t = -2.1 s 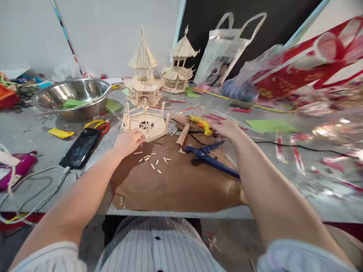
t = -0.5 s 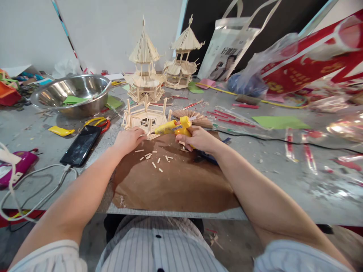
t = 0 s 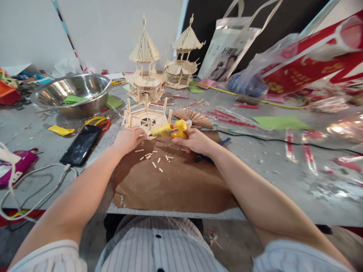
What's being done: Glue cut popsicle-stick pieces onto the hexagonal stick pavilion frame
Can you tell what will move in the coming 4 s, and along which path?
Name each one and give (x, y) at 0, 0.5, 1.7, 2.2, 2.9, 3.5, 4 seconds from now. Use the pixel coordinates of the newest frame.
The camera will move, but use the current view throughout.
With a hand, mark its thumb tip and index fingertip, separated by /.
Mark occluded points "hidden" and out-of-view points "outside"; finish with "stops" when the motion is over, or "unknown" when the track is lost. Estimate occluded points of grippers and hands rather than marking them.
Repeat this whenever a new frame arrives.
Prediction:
yellow hot glue gun: (173, 128) (172, 129) (173, 129) (176, 126) (213, 112) (204, 122) (205, 123)
right hand: (170, 140)/(174, 140) (169, 142)/(172, 141) (170, 141)/(170, 139) (171, 138)/(176, 139) (208, 116)/(204, 116) (207, 121)/(213, 129) (211, 118)/(213, 123)

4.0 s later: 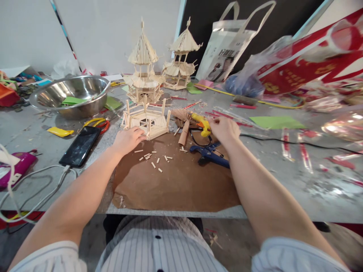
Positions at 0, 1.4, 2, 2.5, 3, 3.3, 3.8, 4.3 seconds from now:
left hand: (145, 137)/(143, 135) (135, 146)/(146, 142) (134, 145)/(140, 142) (130, 144)/(133, 141) (136, 147)/(137, 149) (146, 154)/(145, 153) (152, 154)/(151, 153) (151, 156)/(150, 158)
right hand: (209, 118)/(211, 123) (170, 130)/(169, 123) (167, 130)/(167, 128) (161, 137)/(162, 137) (172, 143)/(169, 144) (166, 150)/(163, 151) (169, 146)/(166, 146) (175, 139)/(172, 140)

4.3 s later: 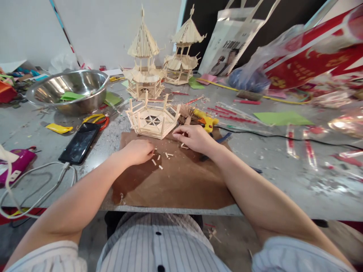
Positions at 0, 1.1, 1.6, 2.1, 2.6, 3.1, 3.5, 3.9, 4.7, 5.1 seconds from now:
yellow hot glue gun: (206, 119) (206, 119) (206, 119) (205, 119) (210, 112) (217, 97) (192, 119) (184, 123) stops
small cut popsicle-stick piece: hidden (160, 138) (155, 133) (155, 132) (156, 134) (152, 131) (150, 128) stops
left hand: (152, 153)/(150, 155) (157, 139)/(158, 141) (154, 136)/(152, 139) (151, 136)/(150, 137) (152, 137)/(151, 139) (149, 134)/(149, 135) (146, 131)/(145, 132) stops
right hand: (176, 135)/(173, 136) (162, 141)/(162, 142) (186, 121)/(184, 123) (202, 120)/(210, 127) (205, 118)/(206, 118) (203, 112)/(204, 114) (181, 130)/(185, 128) (175, 133)/(177, 129) stops

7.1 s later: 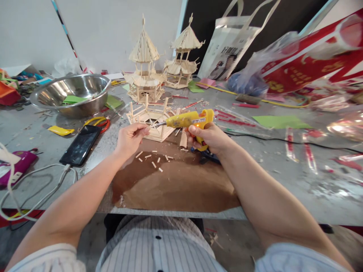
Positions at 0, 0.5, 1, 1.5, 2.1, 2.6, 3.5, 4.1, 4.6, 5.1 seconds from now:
yellow hot glue gun: (193, 119) (193, 120) (192, 120) (190, 122) (190, 122) (192, 120) (205, 121) (201, 124) stops
small cut popsicle-stick piece: (153, 126) (152, 125) (152, 126) (153, 127) (153, 128) (152, 126) (144, 129) (138, 131) stops
left hand: (149, 129)/(150, 132) (149, 129)/(150, 131) (149, 130)/(149, 132) (149, 131)/(150, 132) (150, 131)/(150, 133) (149, 130)/(149, 132) (141, 130)/(139, 136) (135, 133)/(134, 137) stops
right hand: (188, 128)/(190, 132) (188, 128)/(191, 131) (186, 129)/(189, 132) (183, 132)/(189, 133) (183, 131)/(189, 134) (186, 129)/(189, 131) (203, 117)/(200, 122) (202, 119)/(207, 123) (162, 136)/(162, 131) (160, 138)/(159, 134)

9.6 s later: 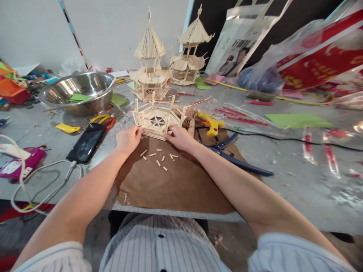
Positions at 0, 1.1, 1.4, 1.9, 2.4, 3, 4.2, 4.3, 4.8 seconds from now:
left hand: (140, 130)/(137, 133) (140, 130)/(137, 133) (140, 130)/(137, 133) (139, 130)/(137, 133) (140, 130)/(137, 133) (141, 129)/(138, 131) (149, 146)/(148, 148) (148, 147)/(148, 149) (144, 152)/(141, 152)
right hand: (165, 136)/(163, 133) (165, 136)/(163, 133) (165, 136)/(163, 133) (164, 136)/(163, 134) (165, 136)/(163, 133) (164, 136)/(163, 133) (178, 138)/(176, 139) (180, 143)/(178, 145) (186, 142)/(184, 145)

